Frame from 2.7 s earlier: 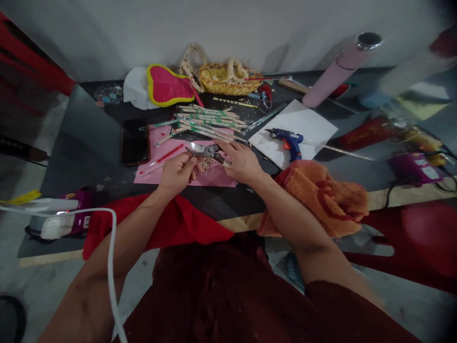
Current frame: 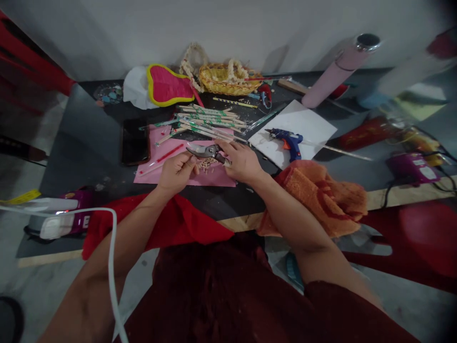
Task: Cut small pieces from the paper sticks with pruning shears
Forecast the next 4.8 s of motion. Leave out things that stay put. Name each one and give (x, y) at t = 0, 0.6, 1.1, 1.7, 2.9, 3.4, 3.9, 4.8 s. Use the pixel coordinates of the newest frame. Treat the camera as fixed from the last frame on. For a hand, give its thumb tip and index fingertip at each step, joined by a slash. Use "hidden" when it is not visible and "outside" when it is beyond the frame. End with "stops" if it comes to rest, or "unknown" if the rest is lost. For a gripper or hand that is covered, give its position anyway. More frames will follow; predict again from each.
metal pruning shears: (211, 151) (212, 152) (212, 151) (221, 138) (210, 149) stops
short pale paper stick: (190, 158) (190, 159) (190, 158) (188, 147) (192, 157) stops
left hand: (196, 158)/(197, 172) (198, 158)/(200, 167) (199, 156)/(200, 163) (193, 151)/(195, 158) (200, 157)/(202, 162) (199, 158)/(200, 165) (202, 161)/(203, 173) (198, 160)/(200, 164)
right hand: (224, 159)/(216, 141) (226, 161)/(217, 138) (224, 161)/(216, 140) (224, 153)/(226, 146) (222, 163)/(215, 153) (219, 163)/(215, 154) (220, 161)/(215, 141) (222, 162)/(216, 141)

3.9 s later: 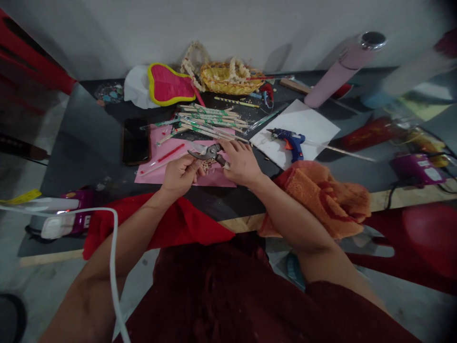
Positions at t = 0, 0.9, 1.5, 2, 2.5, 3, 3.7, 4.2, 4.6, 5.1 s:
short pale paper stick: (195, 161) (194, 159) (199, 169) (196, 159) (196, 161) (194, 159) (201, 171) (196, 159) (198, 169) (195, 159)
left hand: (203, 161)/(204, 174) (199, 160)/(201, 165) (204, 173)/(204, 179) (206, 160)/(206, 168) (206, 161)/(205, 175) (200, 158)/(203, 166) (204, 177)/(204, 185) (202, 160)/(203, 167) (205, 172)/(204, 180) (203, 159)/(205, 167)
right hand: (221, 161)/(217, 141) (224, 162)/(217, 141) (227, 171)/(213, 146) (225, 162)/(218, 140) (226, 163)/(218, 141) (224, 162)/(218, 141) (227, 171)/(212, 148) (225, 163)/(218, 140) (226, 169)/(213, 147) (227, 163)/(216, 143)

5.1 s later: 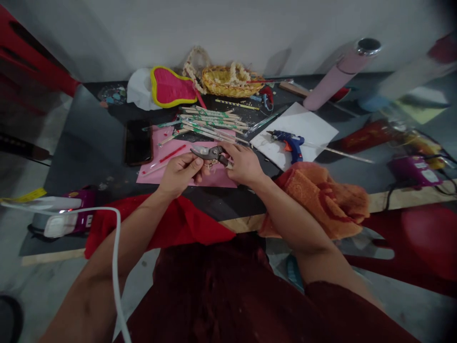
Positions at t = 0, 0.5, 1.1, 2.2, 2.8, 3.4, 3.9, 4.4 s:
metal pruning shears: (216, 153) (216, 156) (216, 156) (214, 154) (225, 141) (220, 147) (212, 153) (212, 153)
short pale paper stick: (196, 159) (199, 162) (198, 162) (194, 160) (188, 148) (191, 150) (198, 156) (198, 158)
left hand: (205, 160)/(206, 167) (206, 164)/(207, 173) (204, 163)/(204, 174) (201, 160)/(203, 170) (192, 153)/(195, 160) (198, 153)/(199, 160) (204, 160)/(204, 168) (203, 161)/(204, 173)
right hand: (227, 164)/(217, 144) (228, 165)/(218, 143) (228, 165)/(217, 145) (223, 164)/(217, 145) (229, 153)/(229, 134) (224, 161)/(221, 150) (220, 167)/(216, 154) (213, 167)/(217, 156)

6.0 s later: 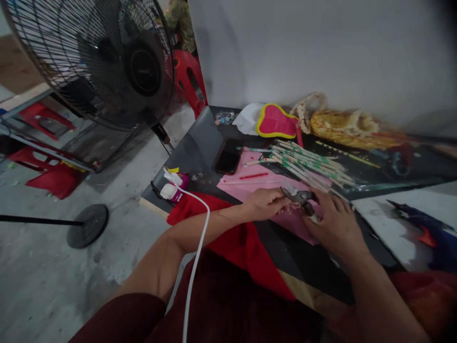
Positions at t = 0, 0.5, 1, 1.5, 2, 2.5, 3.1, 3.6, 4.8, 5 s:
metal pruning shears: (303, 199) (301, 201) (299, 208) (307, 199) (307, 206) (306, 201) (334, 192) (339, 192) (333, 186) (344, 185)
short pale paper stick: (287, 197) (285, 198) (282, 212) (288, 192) (294, 205) (286, 199) (285, 182) (296, 203) (288, 191) (287, 188)
left hand: (290, 201)/(289, 209) (294, 206)/(290, 213) (289, 224)/(287, 228) (291, 200)/(293, 208) (296, 210)/(292, 217) (292, 206)/(289, 211) (290, 189)/(283, 195) (295, 207)/(295, 208) (293, 195)/(289, 193) (292, 192)/(287, 192)
right hand: (302, 210)/(309, 187) (304, 213)/(305, 186) (302, 216)/(298, 190) (308, 208)/(309, 185) (308, 212)/(305, 189) (307, 209)/(307, 186) (321, 202)/(341, 180) (342, 199)/(331, 196) (334, 204)/(335, 205) (340, 197)/(344, 202)

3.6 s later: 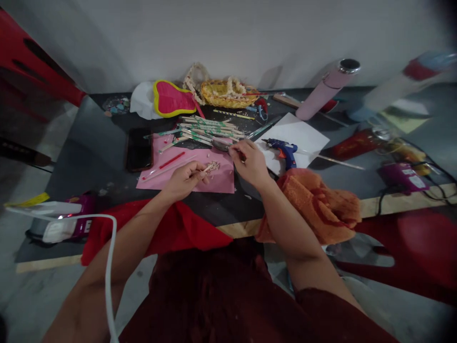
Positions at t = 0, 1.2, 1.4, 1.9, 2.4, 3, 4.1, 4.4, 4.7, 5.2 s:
metal pruning shears: (230, 147) (230, 144) (234, 140) (224, 148) (211, 158) (209, 158) (210, 160) stops
short pale paper stick: (207, 170) (197, 162) (195, 160) (190, 155) (190, 157) (189, 161) (188, 162) (189, 161) (189, 162) (191, 166)
left hand: (206, 173)/(209, 174) (201, 164)/(200, 163) (199, 161)/(198, 164) (194, 157)/(193, 159) (193, 157)/(192, 159) (195, 160)/(193, 162) (197, 161)/(196, 165) (196, 161)/(195, 165) (197, 162)/(196, 165) (199, 165)/(198, 169)
right hand: (232, 151)/(228, 152) (235, 157)/(237, 158) (235, 151)/(239, 153) (230, 163)/(225, 158) (218, 172)/(215, 162) (215, 174)/(214, 163) (222, 170)/(215, 148) (221, 169)/(215, 152) (222, 170)/(215, 151) (224, 170)/(213, 148)

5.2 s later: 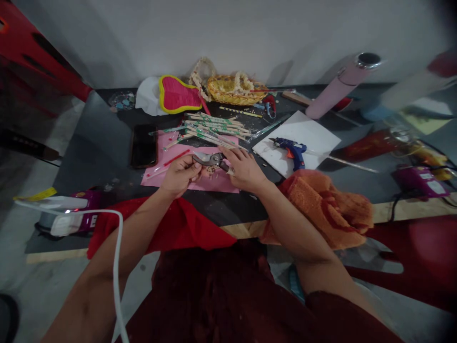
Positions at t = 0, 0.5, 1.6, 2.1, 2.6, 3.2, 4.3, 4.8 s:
short pale paper stick: (197, 165) (199, 167) (199, 169) (198, 159) (194, 156) (198, 158) stops
right hand: (229, 170)/(219, 147) (228, 167)/(220, 150) (229, 172)/(220, 151) (230, 167)/(224, 145) (228, 167)/(226, 154) (229, 169)/(221, 159) stops

